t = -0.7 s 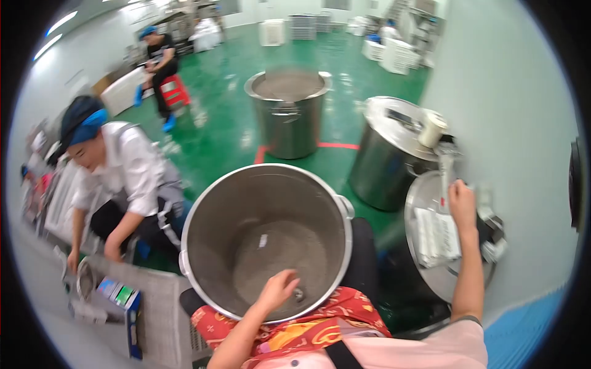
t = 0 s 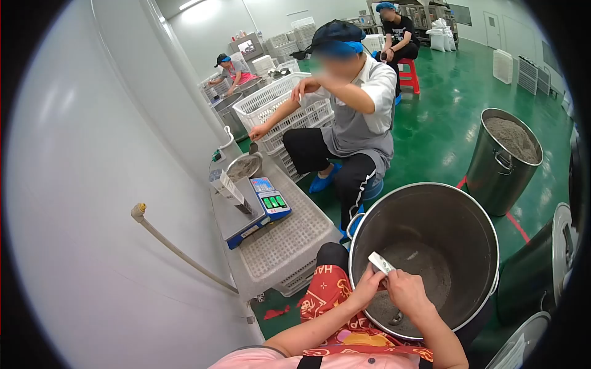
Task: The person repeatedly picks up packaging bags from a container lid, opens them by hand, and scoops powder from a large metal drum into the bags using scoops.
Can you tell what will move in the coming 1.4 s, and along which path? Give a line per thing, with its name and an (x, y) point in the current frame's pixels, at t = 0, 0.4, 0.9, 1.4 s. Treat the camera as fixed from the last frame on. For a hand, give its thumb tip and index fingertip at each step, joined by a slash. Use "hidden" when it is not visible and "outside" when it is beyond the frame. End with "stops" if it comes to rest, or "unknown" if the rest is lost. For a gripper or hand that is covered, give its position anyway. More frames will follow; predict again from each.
white and black packaging bag: (381, 266) (403, 257) (408, 273) (420, 249)
left hand: (384, 270)/(385, 263) (399, 268)/(394, 272) (403, 269)/(409, 275) (401, 269)/(394, 268)
right hand: (391, 282)/(394, 282) (406, 274)/(405, 281) (414, 267)/(400, 285) (410, 268)/(412, 274)

